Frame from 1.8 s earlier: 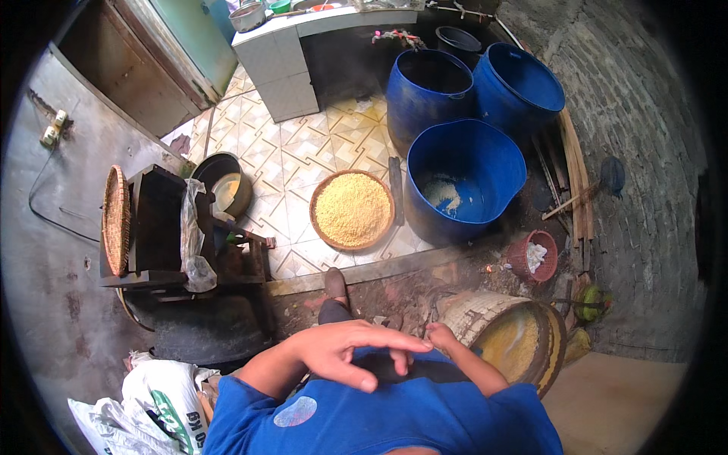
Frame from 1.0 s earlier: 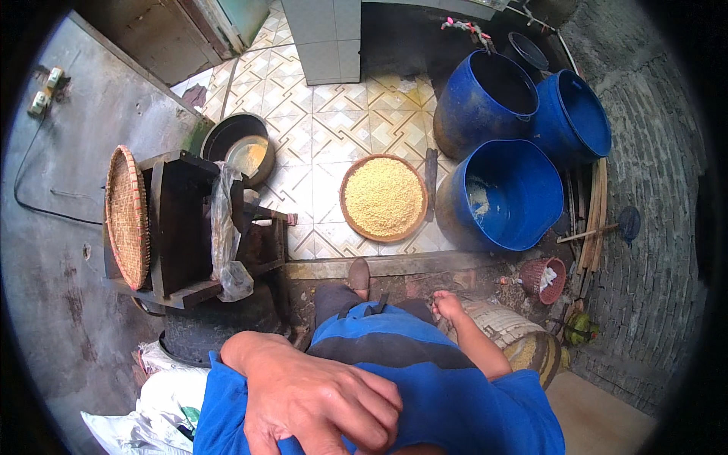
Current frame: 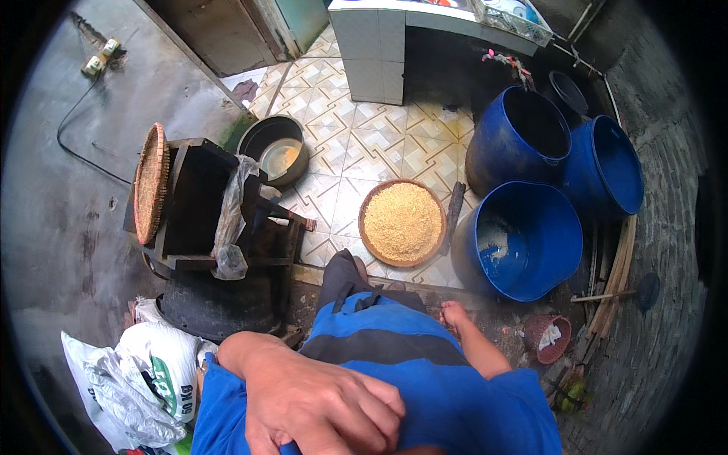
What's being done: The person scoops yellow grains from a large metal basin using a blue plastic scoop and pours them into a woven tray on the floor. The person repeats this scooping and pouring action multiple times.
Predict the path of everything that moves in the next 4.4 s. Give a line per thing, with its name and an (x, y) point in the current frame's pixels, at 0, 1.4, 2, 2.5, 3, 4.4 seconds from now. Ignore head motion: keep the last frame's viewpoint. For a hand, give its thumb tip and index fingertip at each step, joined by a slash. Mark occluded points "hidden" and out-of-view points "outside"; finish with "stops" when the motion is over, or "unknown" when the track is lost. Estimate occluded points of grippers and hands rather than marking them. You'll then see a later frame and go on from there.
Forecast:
left hand: outside (159, 134)/(187, 114) (232, 31)/(262, 21) outside outside (415, 70)/(423, 89)
right hand: (442, 308)/(439, 306) (398, 200)/(395, 198) (392, 160)/(390, 163) (412, 131)/(411, 132) (401, 151)/(401, 152) (331, 171)/(332, 175)

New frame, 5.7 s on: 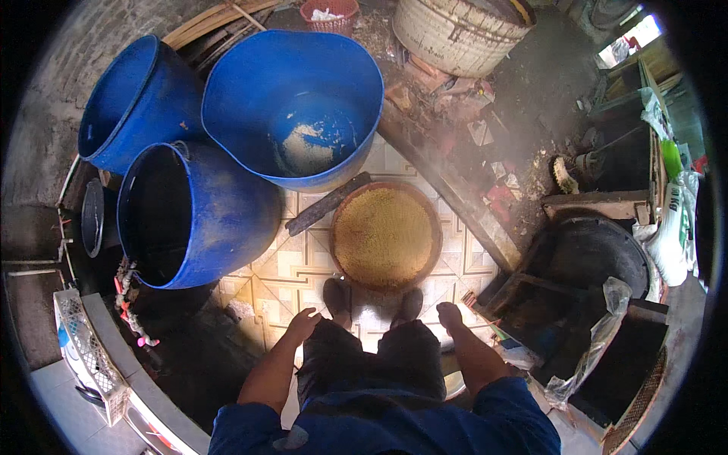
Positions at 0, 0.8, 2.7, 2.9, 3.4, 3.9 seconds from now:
round woven bamboo tray: (386, 237) (385, 236) (379, 268) (378, 284) (308, 259) (261, 190)
left hand: (321, 316)/(316, 312) (336, 276)/(323, 268) (311, 300)/(308, 296) (298, 320)/(296, 318) (229, 312)/(220, 307) (172, 247)/(170, 242)
right hand: (440, 311)/(438, 312) (439, 249)/(450, 248) (461, 269)/(458, 277) (477, 286)/(473, 295) (447, 244)/(438, 252) (379, 148)/(382, 160)

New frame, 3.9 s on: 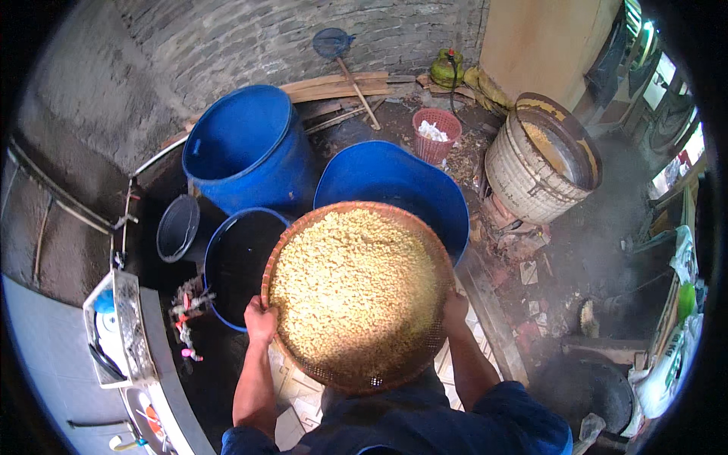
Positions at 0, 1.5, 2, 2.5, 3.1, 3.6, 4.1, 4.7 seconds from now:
round woven bamboo tray: (357, 296) (353, 253) (367, 236) (352, 259) (381, 287) (448, 358) (431, 383) (410, 365)
left hand: (270, 310)/(268, 305) (296, 180)/(289, 183) (320, 146)/(312, 152) (283, 164)/(278, 162) (274, 264)/(268, 247) (316, 363)/(318, 353) (323, 400)/(321, 391) (318, 417)/(315, 411)
right hand: (450, 287)/(448, 294) (424, 284)/(420, 287) (425, 291)/(421, 282) (428, 284)/(418, 277) (466, 340)/(469, 323) (473, 432)/(484, 423) (448, 424)/(456, 417) (429, 388)/(436, 385)

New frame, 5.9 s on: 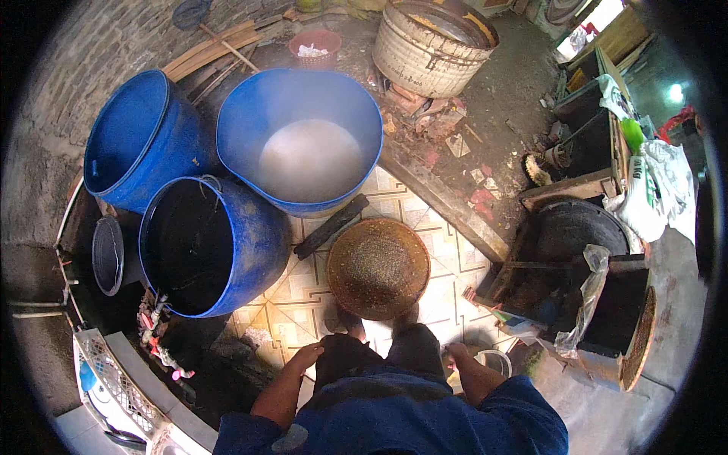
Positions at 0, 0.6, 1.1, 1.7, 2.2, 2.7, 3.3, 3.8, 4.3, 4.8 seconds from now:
blue plastic scoop: (457, 51) (457, 51) (457, 51) (457, 51) (457, 51) (457, 51) (457, 51) (448, 68) (440, 70) (448, 61)
left hand: (322, 349)/(320, 347) (317, 339)/(315, 338) (346, 310)/(340, 308) (437, 239)/(420, 229) (469, 190)/(458, 173) (461, 150)/(445, 151) (447, 112)/(427, 120) (490, 114)/(473, 125) (513, 157)/(498, 155) (519, 191)/(509, 187)
right hand: (449, 368)/(447, 353) (448, 339)/(448, 332) (467, 304)/(466, 304) (488, 286)/(486, 289) (510, 244)/(507, 244) (520, 118)/(519, 121) (472, 47)/(472, 48) (462, 66)/(462, 69) (456, 68)/(458, 73) (459, 59)/(460, 64)

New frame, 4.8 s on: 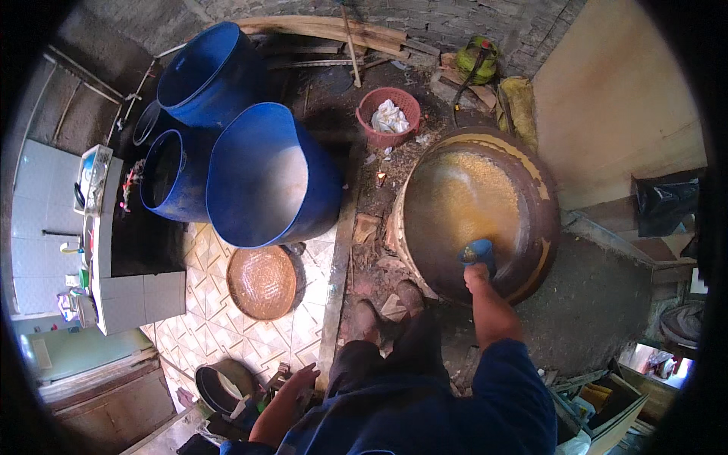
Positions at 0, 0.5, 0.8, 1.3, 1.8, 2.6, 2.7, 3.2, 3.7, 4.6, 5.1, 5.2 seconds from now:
blue plastic scoop: (479, 253) (492, 240) (467, 229) (435, 232) (436, 231) (472, 219) (464, 217) (328, 255) (250, 278) (218, 258) (196, 256) (192, 257)
left hand: (314, 381)/(320, 372) (350, 372)/(344, 363) (355, 378)/(350, 368) (353, 398)/(355, 385) (344, 380)/(343, 369) (355, 360)/(351, 349) (356, 364)/(351, 350) (333, 372)/(332, 366) (311, 397)/(311, 393) (303, 400)/(305, 396) stops
right hand: (472, 268)/(469, 271) (468, 249)/(468, 250) (449, 243)/(451, 247) (433, 245)/(436, 241) (451, 261)/(450, 257) (498, 268)/(493, 258) (494, 268)/(487, 259) (357, 296)/(353, 288) (259, 295)/(261, 286) (223, 279)/(226, 275) (213, 276)/(209, 271) (211, 277)/(207, 272)

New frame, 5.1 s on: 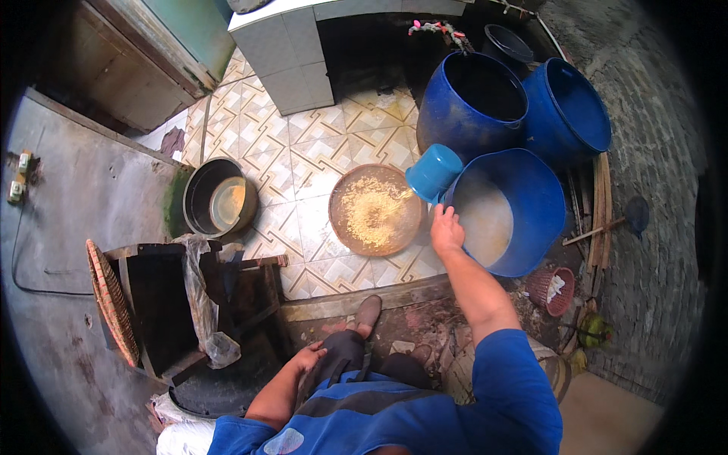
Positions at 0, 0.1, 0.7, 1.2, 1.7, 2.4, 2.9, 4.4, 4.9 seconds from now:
blue plastic scoop: (435, 173) (435, 170) (538, 272) (541, 397) (484, 412) (469, 375) (489, 369) (532, 357) (457, 255)
left hand: (327, 351)/(321, 341) (328, 349)/(323, 340) (345, 355)/(343, 345) (399, 360)/(398, 347) (384, 372)/(384, 364) (394, 385)/(395, 371) (396, 382)/(396, 366) (373, 365)/(367, 353) (336, 360)/(330, 351)
right hand: (440, 219)/(442, 211) (442, 220)/(444, 211) (511, 323)/(518, 309) (518, 408)/(524, 405) (466, 409)/(465, 409) (457, 373)/(455, 372) (482, 375)/(483, 370) (517, 399)/(519, 389) (459, 282)/(461, 276)

